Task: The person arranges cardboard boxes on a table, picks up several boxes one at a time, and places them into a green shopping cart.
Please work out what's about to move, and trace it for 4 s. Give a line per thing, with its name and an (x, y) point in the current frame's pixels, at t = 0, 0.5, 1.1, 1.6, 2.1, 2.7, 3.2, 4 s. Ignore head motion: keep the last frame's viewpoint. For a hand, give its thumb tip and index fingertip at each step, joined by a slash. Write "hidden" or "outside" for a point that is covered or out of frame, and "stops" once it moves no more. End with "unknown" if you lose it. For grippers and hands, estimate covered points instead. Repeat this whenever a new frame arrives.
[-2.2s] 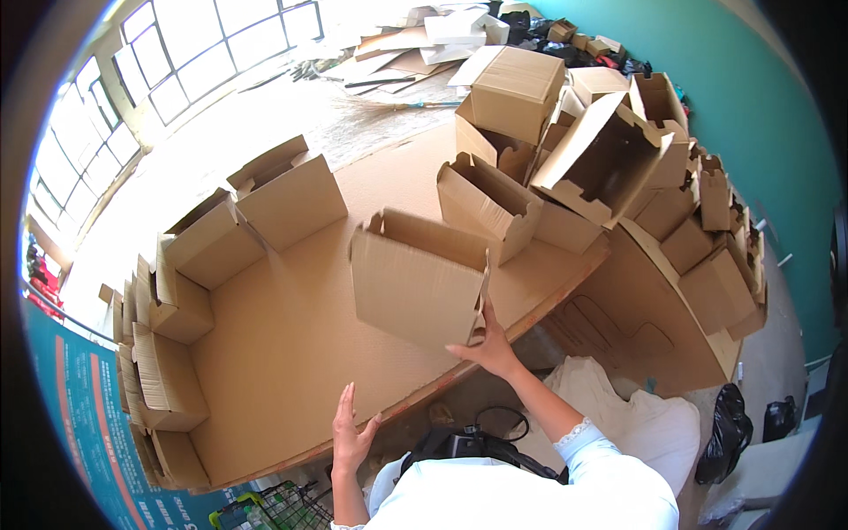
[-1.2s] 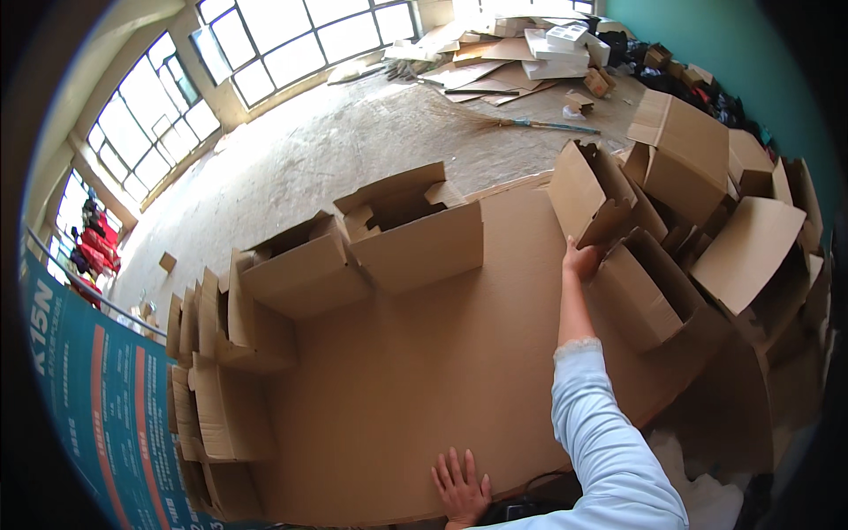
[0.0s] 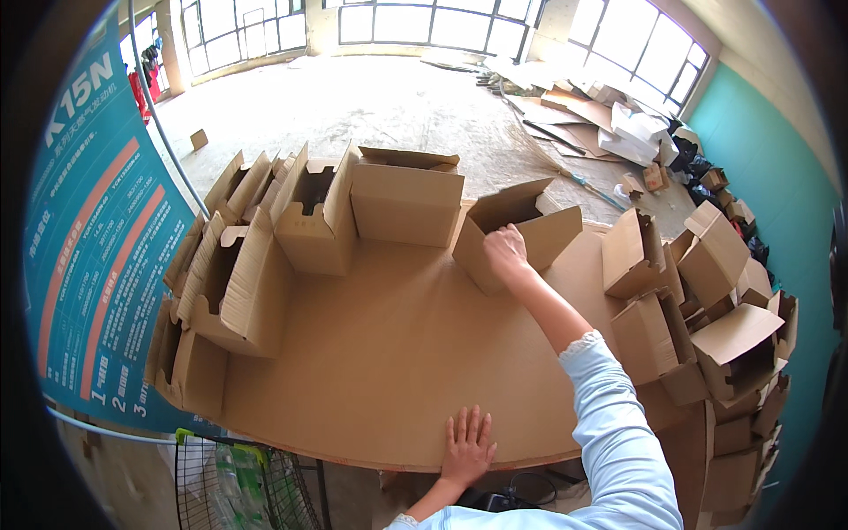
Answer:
large open cardboard box: (514, 238) (498, 362) (460, 395) (482, 385) (407, 457) outside outside outside
left hand: (495, 446)/(488, 416) (449, 438)/(421, 407) (391, 435)/(387, 420) (405, 428)/(407, 411) (329, 499)/(333, 478) outside outside outside
right hand: (496, 254)/(494, 252) (472, 426)/(473, 419) (552, 335)/(537, 330) (518, 364)/(508, 361) (463, 435)/(456, 414) outside/(240, 499) outside outside/(218, 520)

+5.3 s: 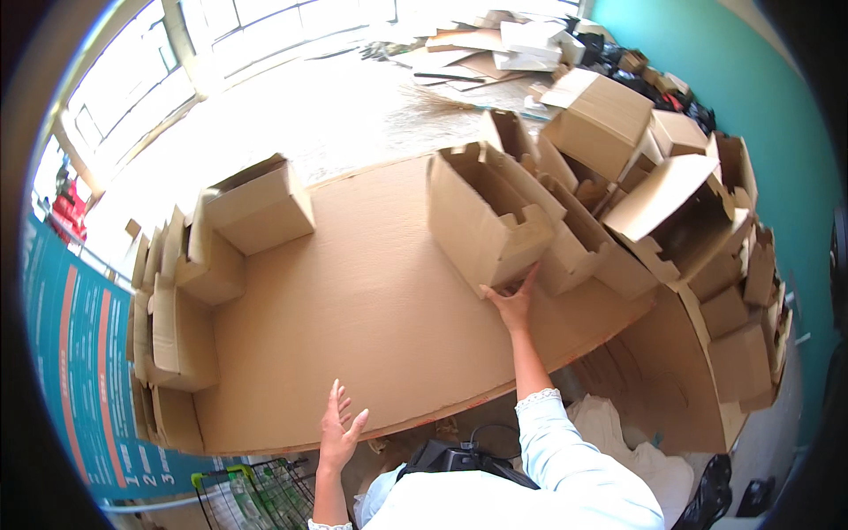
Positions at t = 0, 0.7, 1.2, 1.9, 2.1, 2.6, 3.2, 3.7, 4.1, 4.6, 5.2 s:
small narrow cardboard box: (166, 415) (166, 415) (166, 415) (192, 402) (225, 412) (257, 414) outside outside outside (183, 489) (557, 337)
left hand: (368, 412)/(335, 380) (219, 439)/(215, 434) (169, 445)/(179, 431) (173, 402)/(183, 397) (202, 424)/(206, 419) (219, 442)/(221, 425) outside outside outside outside/(201, 513) (401, 408)/(391, 360)
right hand: (486, 289)/(536, 262) (299, 354)/(297, 354) (201, 420)/(207, 408) (236, 413)/(243, 403) (265, 400)/(270, 396) (293, 371)/(288, 369) (245, 503)/(239, 482) (248, 515)/(282, 521) (253, 519)/outside (239, 518)/(218, 468) (568, 410)/(598, 352)

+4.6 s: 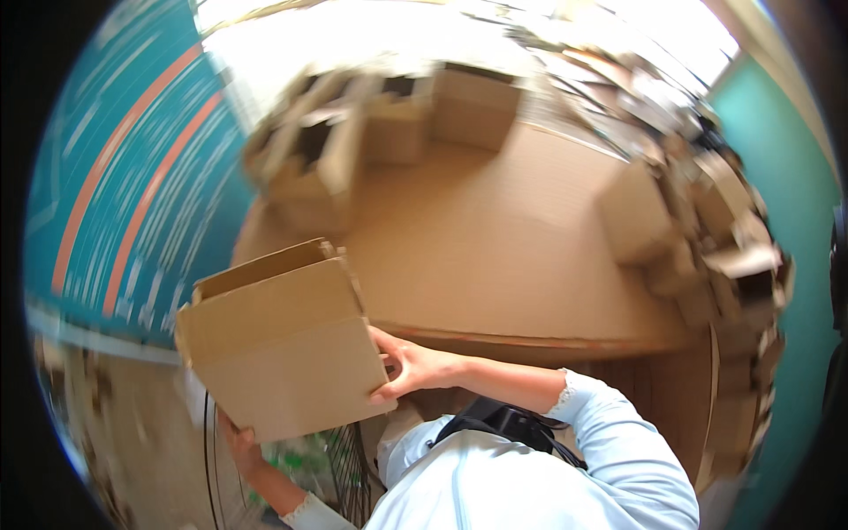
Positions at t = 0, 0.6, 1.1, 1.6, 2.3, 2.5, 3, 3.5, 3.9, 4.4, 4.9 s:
small narrow cardboard box: (281, 347) (671, 315) (650, 292) (666, 287) stops
brown cardboard box with flaps: (474, 106) (474, 106) (474, 106) (474, 106) (478, 108) (478, 110) (485, 132) (497, 297) (461, 313) (483, 306) (425, 355)
left hand: (246, 427)/(227, 389) (584, 319)/(586, 279) (568, 319)/(566, 289) (486, 306)/(473, 278) (441, 324)/(441, 297) (438, 321)/(441, 297) (436, 312)/(437, 292) (418, 315)/(409, 305) (405, 357)/(404, 348) (422, 342)/(422, 332) (356, 416)/(351, 396)
right hand: (379, 405)/(347, 331) (656, 374)/(677, 345) (654, 326)/(665, 318) (615, 305)/(614, 300) (450, 120)/(452, 91) (449, 121)/(454, 101) (483, 162)/(480, 151) (508, 341)/(493, 328) (582, 237)/(568, 223) (521, 283)/(513, 278) (480, 326)/(464, 315)

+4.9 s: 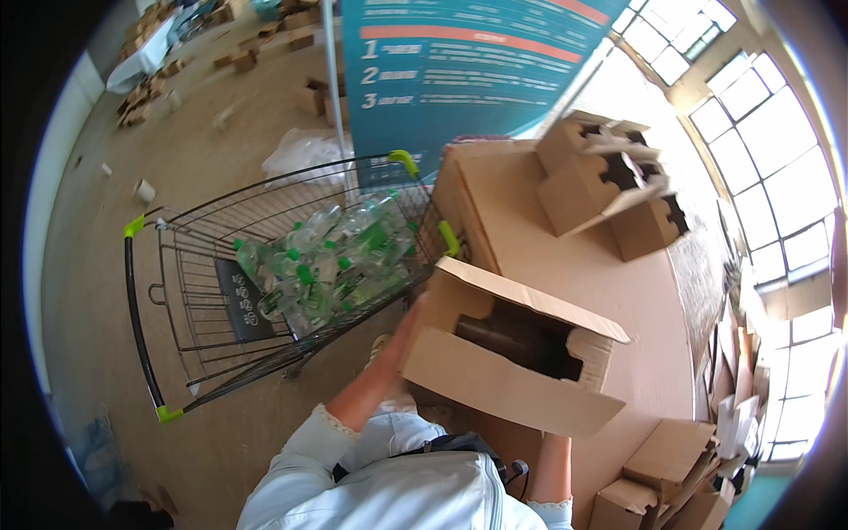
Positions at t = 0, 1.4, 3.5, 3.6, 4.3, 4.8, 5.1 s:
brown cardboard box with flaps: (514, 350) (239, 261) (705, 519) (705, 517) stops
wide open cardboard box: (594, 189) (594, 189) (594, 189) (594, 189) (594, 189) (616, 225) (613, 244)
left hand: (430, 316)/(439, 303) (157, 301)/(176, 301) (627, 371)/(644, 338) (623, 362)/(639, 329) (543, 191)/(538, 187) (576, 182)/(576, 181) (573, 194)/(572, 203)
right hand: (558, 381)/(552, 364) (294, 264)/(292, 301) (672, 515)/outside (672, 516)/outside (606, 244)/(595, 245) (617, 291)/(610, 287) (606, 304)/(598, 304)

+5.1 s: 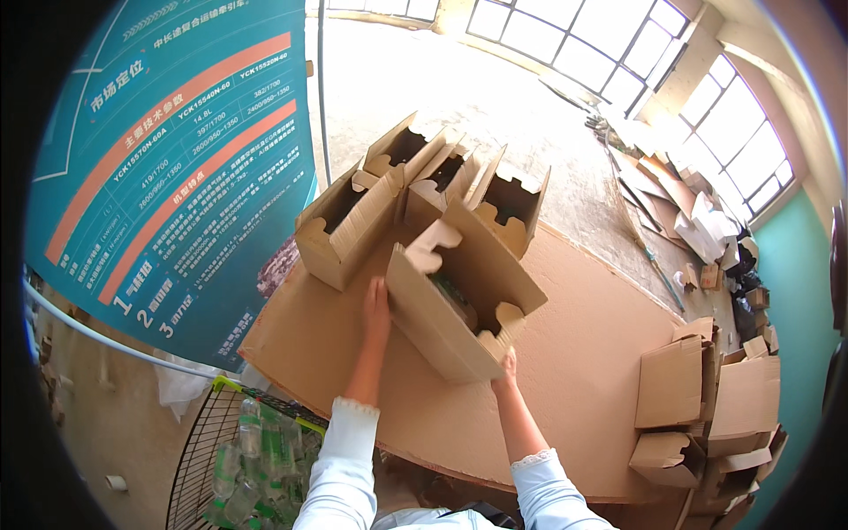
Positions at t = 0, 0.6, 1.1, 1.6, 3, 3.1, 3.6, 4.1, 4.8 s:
wide open cardboard box: (461, 294) (522, 391) (530, 439) (509, 437) (245, 515) (242, 512) outside (298, 491) (671, 394)
left hand: (381, 282)/(390, 286) (455, 388)/(450, 366) (461, 470)/(455, 449) (430, 459)/(425, 445) outside outside outside (200, 484)/(216, 467) (608, 401)/(597, 371)
right hand: (503, 338)/(497, 335) (537, 395)/(522, 385) (555, 409)/(537, 399) (546, 414)/(527, 404) (276, 484)/(278, 479) (271, 474)/(275, 477) outside/(273, 514) outside/(377, 471) (668, 473)/(703, 430)

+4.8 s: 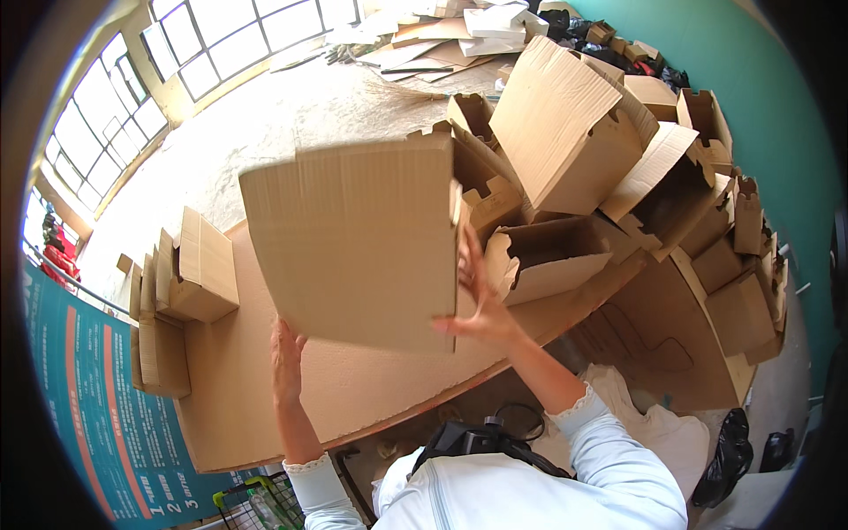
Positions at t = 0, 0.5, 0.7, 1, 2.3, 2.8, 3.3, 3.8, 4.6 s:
wide open cardboard box: (355, 245) (466, 94) (462, 91) (453, 95) stops
open cardboard box with notched flaps: (203, 269) (203, 269) (203, 269) (203, 269) (287, 339) (363, 376) (380, 365) (302, 443) outside
left hand: (277, 326)/(284, 300) (281, 366)/(267, 343) (269, 389)/(253, 371) (250, 405)/(239, 391) (256, 439)/(259, 431) (313, 404)/(308, 391) (328, 428)/(326, 414) (290, 506)/(279, 495) outside
right hand: (433, 326)/(469, 221) (446, 168)/(524, 127) (452, 167)/(530, 140) (444, 177)/(510, 153) (341, 364)/(337, 367) (423, 345)/(417, 338) (418, 334)/(410, 328) (311, 412)/(310, 387) outside

